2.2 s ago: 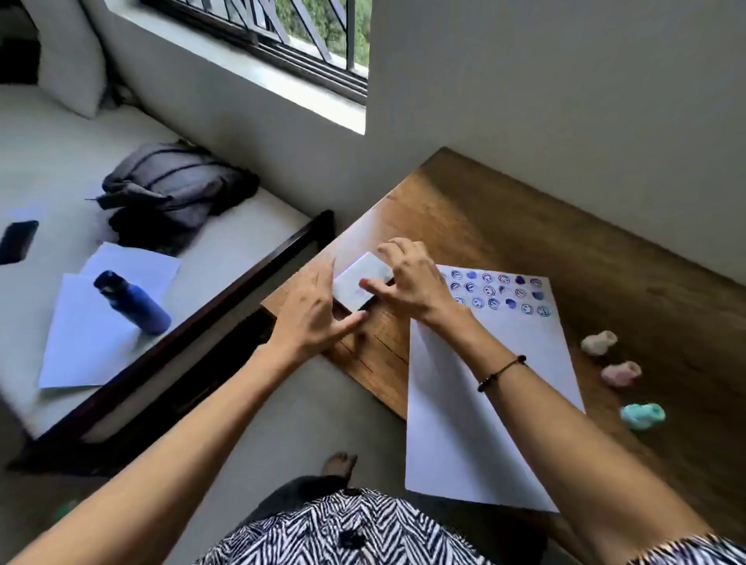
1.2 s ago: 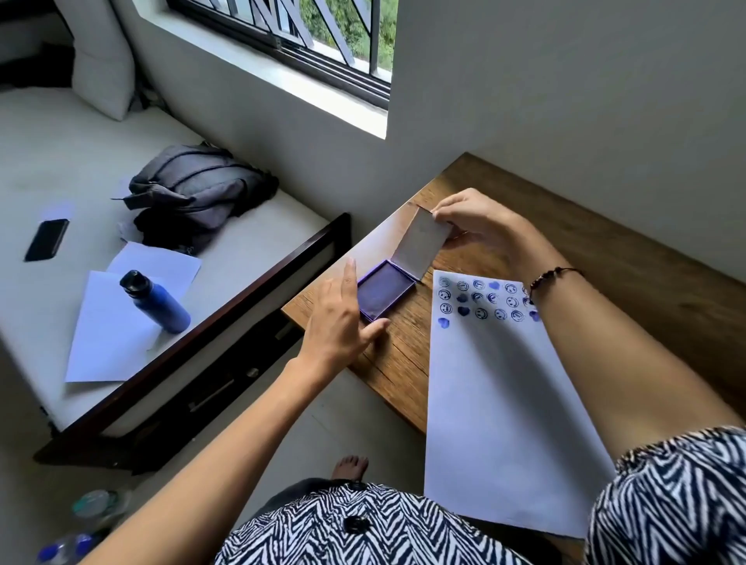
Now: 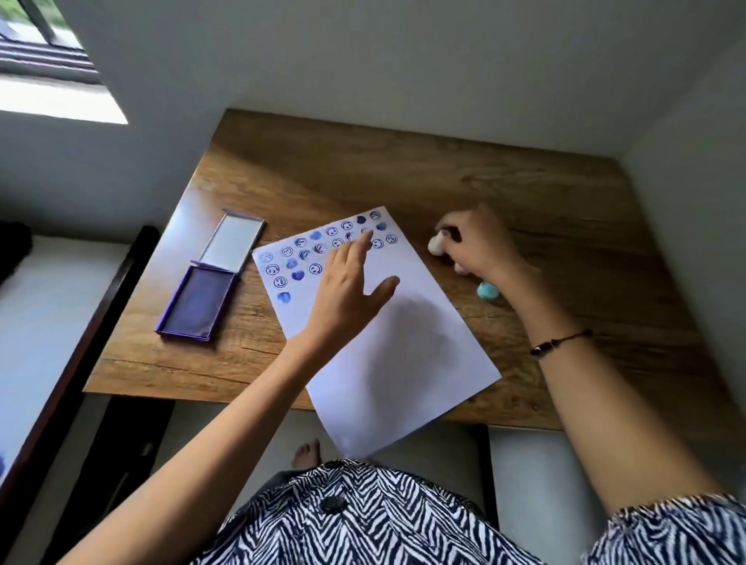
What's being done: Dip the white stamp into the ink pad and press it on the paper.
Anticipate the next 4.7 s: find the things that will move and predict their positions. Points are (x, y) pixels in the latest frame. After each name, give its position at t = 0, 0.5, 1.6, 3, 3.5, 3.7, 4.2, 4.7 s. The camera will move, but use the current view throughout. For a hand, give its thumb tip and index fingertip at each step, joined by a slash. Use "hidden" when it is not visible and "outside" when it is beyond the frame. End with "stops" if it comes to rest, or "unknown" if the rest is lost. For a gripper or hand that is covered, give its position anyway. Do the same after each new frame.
white stamp: (438, 243) (295, 260) hidden (298, 290) (299, 287) (314, 273) (305, 298) (309, 296)
white stamp cap: hidden (284, 268) (145, 342) hidden hidden (299, 328) (280, 308) (293, 301)
left hand: (392, 274)/(368, 228) (284, 268)/(286, 259) (152, 338)/(155, 335) (295, 331)/(288, 325) (296, 332)/(290, 325) (297, 332)/(289, 321) (279, 308)/(287, 291) (293, 301)/(299, 285)
right hand: (444, 231)/(437, 228) (291, 260)/(289, 257) (192, 298)/(178, 300) (301, 281)/(295, 276) (299, 281)/(292, 277) (308, 273)/(306, 266) (298, 295)/(294, 288) (295, 292)/(298, 284)

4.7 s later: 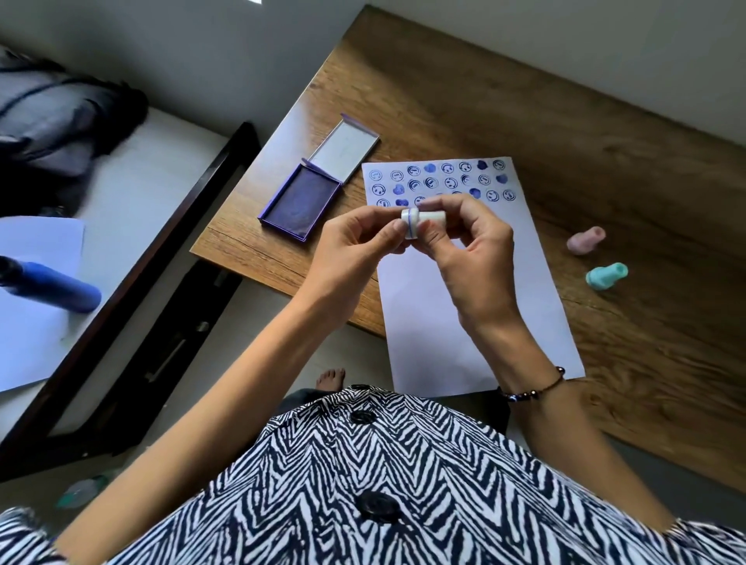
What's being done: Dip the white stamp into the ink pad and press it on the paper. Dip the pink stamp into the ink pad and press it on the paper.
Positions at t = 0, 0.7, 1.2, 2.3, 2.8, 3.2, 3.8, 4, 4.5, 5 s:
white stamp: (425, 222) (400, 141) (405, 134) stops
pink stamp: (585, 240) (585, 240) hidden (385, 196) (399, 191) (409, 188) (423, 183) (432, 211) (417, 214) (414, 214)
pink stamp cap: hidden hidden hidden (373, 197) (280, 234) (282, 238) (380, 233) (417, 263) hidden hidden
left hand: (407, 222)/(417, 208) (367, 166)/(373, 156) (440, 191)/(452, 182) (379, 194)/(384, 192) (275, 223)/(287, 232) (279, 227)/(293, 236) (380, 235)/(379, 235) (420, 259)/(406, 254) (415, 263)/(398, 260) (417, 259)/(399, 258)
right hand: (414, 214)/(417, 206) (404, 124)/(403, 121) (529, 170)/(527, 159) (377, 187)/(383, 185) (310, 183)/(302, 184) (304, 173)/(293, 175) (413, 185)/(408, 180) (428, 213)/(426, 206) (425, 202)/(420, 196) (425, 204)/(415, 202)

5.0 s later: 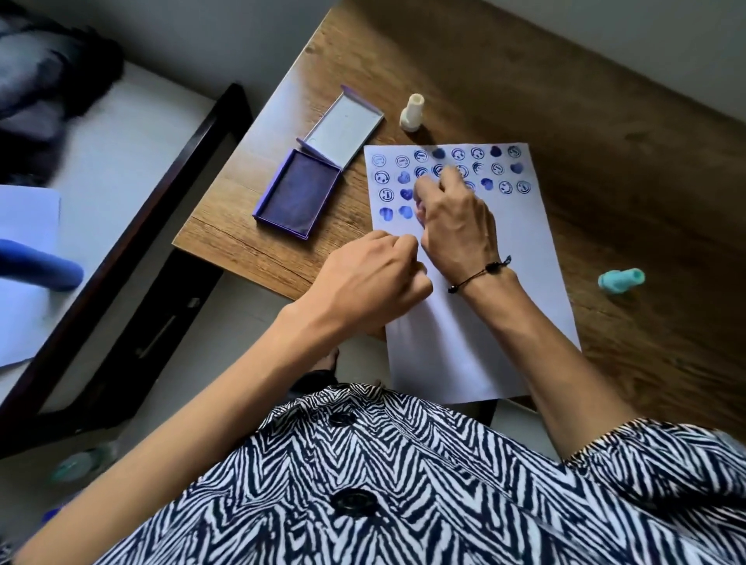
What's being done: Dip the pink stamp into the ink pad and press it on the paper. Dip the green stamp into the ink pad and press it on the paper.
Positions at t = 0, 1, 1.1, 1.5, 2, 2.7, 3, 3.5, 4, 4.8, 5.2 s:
pink stamp: (420, 205) (453, 208) (452, 208) (443, 219) (461, 110) (453, 112) stops
green stamp: (620, 280) (620, 280) (620, 280) (620, 280) (620, 280) (607, 266) (601, 259) (590, 248) (444, 178) (293, 177) (295, 182)
green stamp cap: hidden hidden hidden hidden hidden hidden hidden (570, 243) (430, 177) (286, 209) (286, 210)
left hand: (422, 262)/(402, 257) (421, 208)/(439, 212) (424, 209)/(447, 209) (431, 219)/(437, 223) (418, 142)/(439, 129) (438, 187)/(459, 172) (539, 231)/(559, 224) (563, 233)/(562, 217) (431, 175)/(440, 168) (279, 198)/(288, 202) (279, 198)/(290, 202)
right hand: (432, 197)/(421, 193) (446, 197)/(446, 188) (446, 196)/(447, 186) (436, 207)/(437, 200) (466, 100)/(457, 95) (591, 221)/(617, 200) (614, 260)/(623, 240) (587, 246)/(595, 227) (451, 160)/(440, 175) (298, 173)/(287, 165) (303, 186)/(289, 175)

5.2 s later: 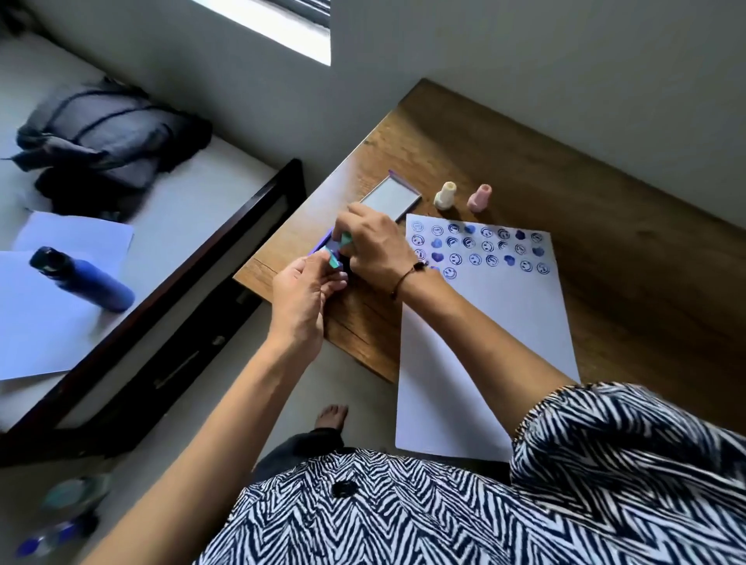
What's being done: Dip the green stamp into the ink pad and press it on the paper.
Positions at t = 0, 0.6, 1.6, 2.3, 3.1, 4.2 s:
green stamp: (343, 240) (347, 237) (499, 261) (470, 265) (471, 264) (355, 230)
green stamp cap: (333, 261) (332, 263) (470, 292) (460, 298) (464, 304) (327, 278)
left hand: (329, 251)/(338, 254) (325, 253)/(335, 259) (470, 289)/(457, 282) (460, 300)/(453, 289) (463, 306)/(454, 294) (318, 270)/(333, 271)
right hand: (349, 243)/(338, 234) (356, 241)/(341, 235) (492, 262)/(489, 254) (468, 265)/(472, 253) (476, 262)/(469, 251) (371, 230)/(353, 218)

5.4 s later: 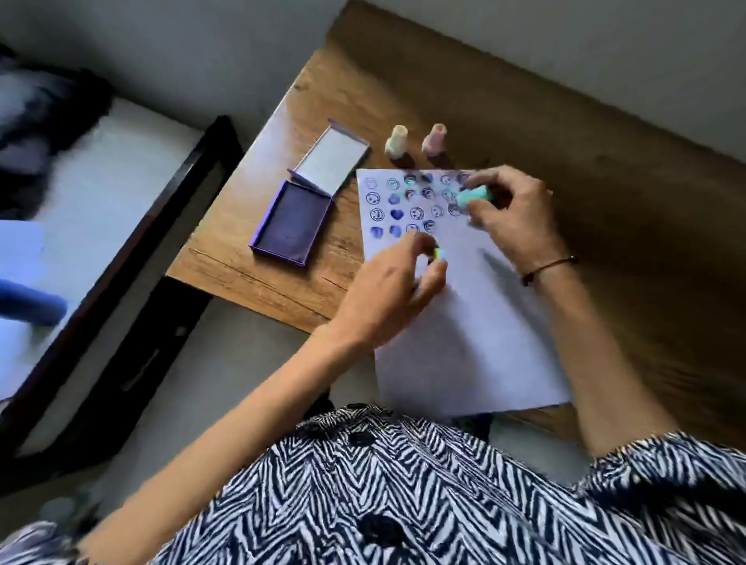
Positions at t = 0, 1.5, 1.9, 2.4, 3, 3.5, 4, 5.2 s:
green stamp: (472, 198) (453, 214) (516, 231) (469, 248) (376, 250) (286, 218) (278, 221) (282, 238)
green stamp cap: (437, 254) (450, 266) (445, 247) (444, 245) (341, 270) (264, 271) (245, 268) (240, 272)
left hand: (442, 258)/(430, 247) (457, 262)/(439, 248) (446, 250)/(438, 238) (443, 249)/(453, 238) (337, 269)/(350, 264) (254, 271)/(272, 260) (229, 266)/(251, 256) (224, 264)/(246, 261)
right hand: (467, 206)/(463, 188) (454, 213)/(449, 202) (512, 228)/(510, 219) (464, 245)/(467, 229) (379, 242)/(373, 241) (292, 213)/(275, 208) (295, 231)/(282, 224) (284, 229)/(271, 219)

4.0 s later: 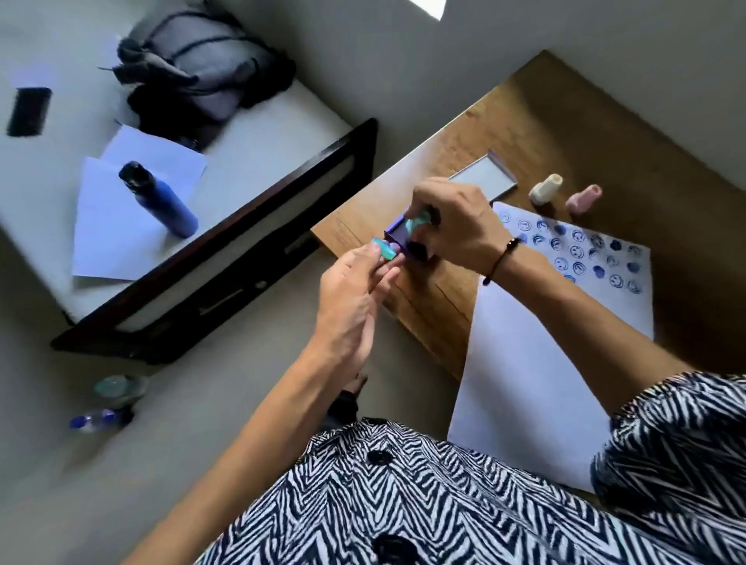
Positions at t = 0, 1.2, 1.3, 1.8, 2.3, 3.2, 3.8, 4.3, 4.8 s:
green stamp: (418, 220) (415, 235) (432, 227) (622, 286) (593, 283) (604, 282) (626, 332) (605, 325) (548, 302)
green stamp cap: (385, 248) (382, 249) (399, 245) (596, 326) (589, 330) (583, 330) (576, 309) (561, 301) (523, 283)
left hand: (374, 241)/(393, 240) (372, 237)/(391, 242) (392, 236)/(409, 238) (604, 322)/(584, 305) (598, 323)/(578, 309) (591, 329)/(576, 310) (575, 313)/(571, 304) (564, 306)/(562, 297) (532, 294)/(531, 279)
right hand: (428, 234)/(421, 224) (422, 228)/(413, 216) (440, 222)/(430, 210) (627, 290)/(627, 275) (610, 280)/(606, 267) (619, 283)/(616, 267) (620, 332)/(623, 322) (604, 326)/(606, 317) (546, 300)/(547, 294)

